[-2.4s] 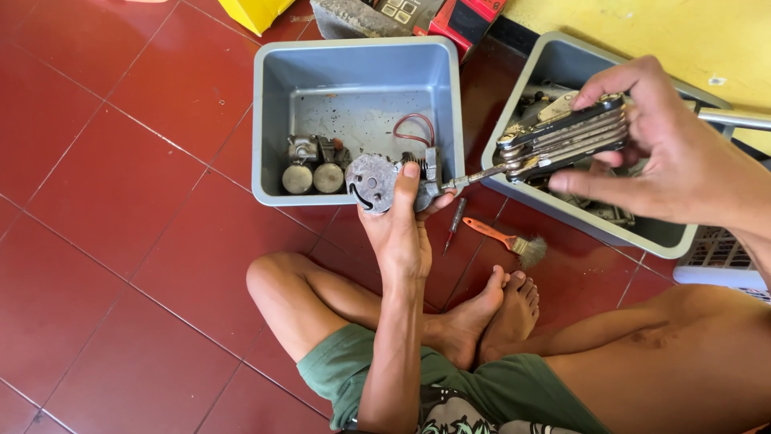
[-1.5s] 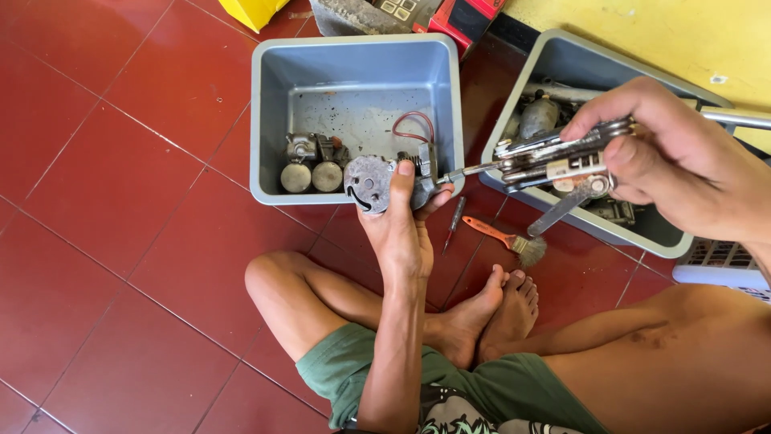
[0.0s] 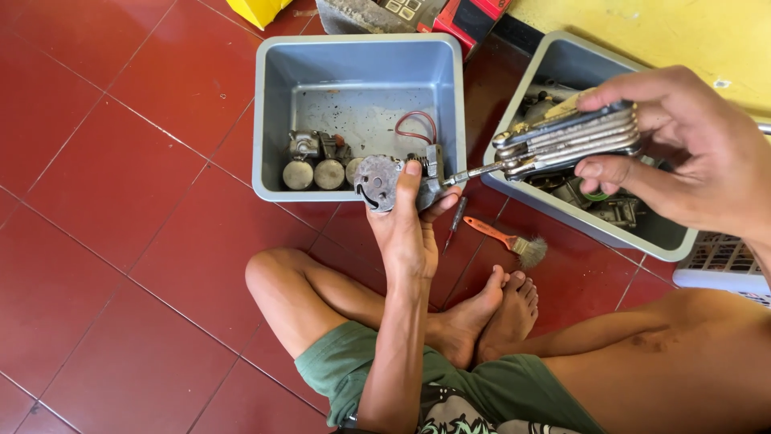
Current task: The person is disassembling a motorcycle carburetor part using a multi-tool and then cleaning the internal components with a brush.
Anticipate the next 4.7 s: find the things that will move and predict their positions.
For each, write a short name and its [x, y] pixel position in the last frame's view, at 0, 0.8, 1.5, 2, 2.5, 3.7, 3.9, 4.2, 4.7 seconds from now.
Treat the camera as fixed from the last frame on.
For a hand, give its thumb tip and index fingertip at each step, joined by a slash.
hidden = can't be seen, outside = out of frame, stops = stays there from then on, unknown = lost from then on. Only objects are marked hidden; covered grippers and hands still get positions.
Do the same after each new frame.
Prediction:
folding multi-tool: [566, 140] [568, 153] [569, 124] [571, 142] [573, 159] [560, 137] [559, 158] [561, 156] [563, 147]
right hand: [591, 169]/[602, 94] [649, 108]/[583, 101] [580, 125]/[612, 150] unknown

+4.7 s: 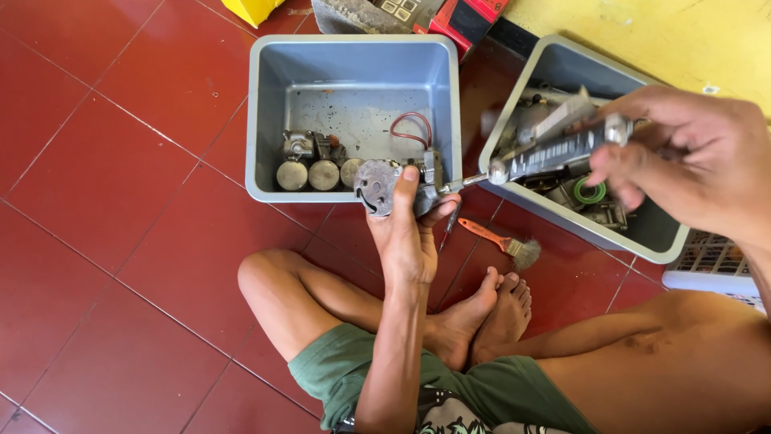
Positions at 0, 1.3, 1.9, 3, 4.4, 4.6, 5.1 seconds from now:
gray metal carburetor part: [390, 189] [387, 185] [384, 184] [382, 167] [390, 183] [387, 183] [393, 183]
folding multi-tool: [557, 148] [562, 156] [554, 135] [537, 138] [517, 144] [511, 139] [522, 148]
left hand: [410, 175]/[404, 161] [408, 169]/[402, 159] [403, 167]/[406, 160] [403, 147]/[394, 137] [410, 161]/[388, 166] [404, 167]/[394, 160] [415, 168]/[408, 165]
right hand: [605, 153]/[591, 127] [596, 119]/[582, 78] [599, 127]/[613, 160] [583, 96]/[593, 150] [530, 119]/[525, 124] [534, 161]/[511, 113] [540, 108]/[556, 152]

